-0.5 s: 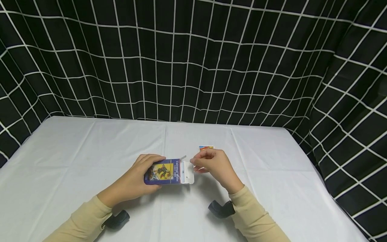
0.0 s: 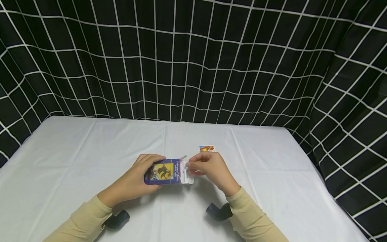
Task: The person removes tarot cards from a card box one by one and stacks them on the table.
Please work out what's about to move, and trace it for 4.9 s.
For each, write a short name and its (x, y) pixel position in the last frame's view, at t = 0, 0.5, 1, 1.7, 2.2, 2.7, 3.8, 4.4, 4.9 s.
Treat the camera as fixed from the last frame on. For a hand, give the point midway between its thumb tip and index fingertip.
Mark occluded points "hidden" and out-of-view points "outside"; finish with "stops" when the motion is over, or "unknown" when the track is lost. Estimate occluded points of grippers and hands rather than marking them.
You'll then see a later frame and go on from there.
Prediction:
tarot card with red-robed figure: (183, 172) (183, 172) (184, 172) (185, 170) (186, 169) (188, 168) (203, 160) (204, 151) (207, 148)
right hand: (197, 161) (195, 162) (194, 162) (199, 159) (203, 158) (207, 156) (224, 147) (227, 147) (227, 149)

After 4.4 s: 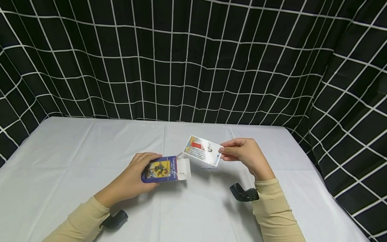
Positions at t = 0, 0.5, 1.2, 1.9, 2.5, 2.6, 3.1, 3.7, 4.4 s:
right hand: (226, 146) (226, 149) (225, 150) (223, 156) (221, 161) (222, 162) stops

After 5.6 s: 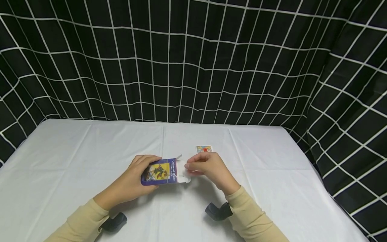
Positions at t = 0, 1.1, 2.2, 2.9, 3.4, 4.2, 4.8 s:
tarot card with yellow figure and wands: hidden hidden (183, 172) (185, 172) (187, 171) (194, 170) (198, 171)
right hand: (196, 162) (190, 164) (194, 162) (198, 160) (206, 157) (213, 156) (219, 158)

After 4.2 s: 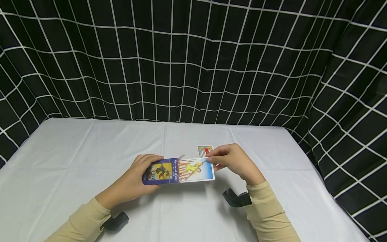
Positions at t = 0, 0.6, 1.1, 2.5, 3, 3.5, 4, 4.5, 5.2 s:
tarot card with yellow figure and wands: (195, 170) (200, 171) (205, 161) (209, 149) (208, 150) (208, 153) (208, 155) (208, 156) (205, 150)
right hand: (215, 156) (220, 158) (228, 152) (227, 155) (224, 158) (222, 162) (222, 164) stops

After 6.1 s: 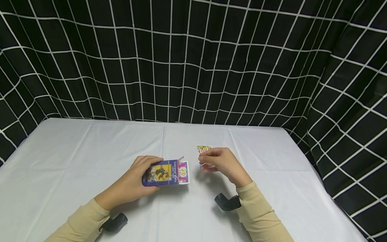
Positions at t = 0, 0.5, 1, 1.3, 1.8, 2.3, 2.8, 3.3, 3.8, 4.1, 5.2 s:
tarot card with angel and red cross: (183, 173) (183, 173) (184, 173) (184, 173) (185, 174) (187, 173) (189, 172) (192, 172) (196, 172) (196, 172) (206, 158)
right hand: (208, 155) (203, 157) (199, 159) (198, 161) (196, 163) (201, 161) (205, 159) (210, 159) (214, 159) (215, 159) (228, 154)

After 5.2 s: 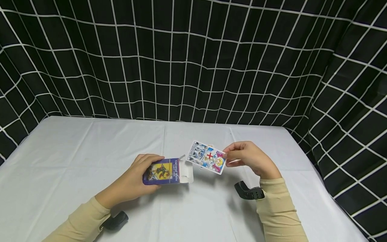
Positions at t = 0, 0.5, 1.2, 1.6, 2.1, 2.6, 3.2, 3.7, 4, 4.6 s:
tarot card with angel and red cross: (207, 157) (209, 148) (209, 150) (208, 153) stops
right hand: (229, 153) (229, 153) (224, 157) (223, 157) (221, 161) (223, 165) (222, 165) (224, 157) (219, 153) (208, 154)

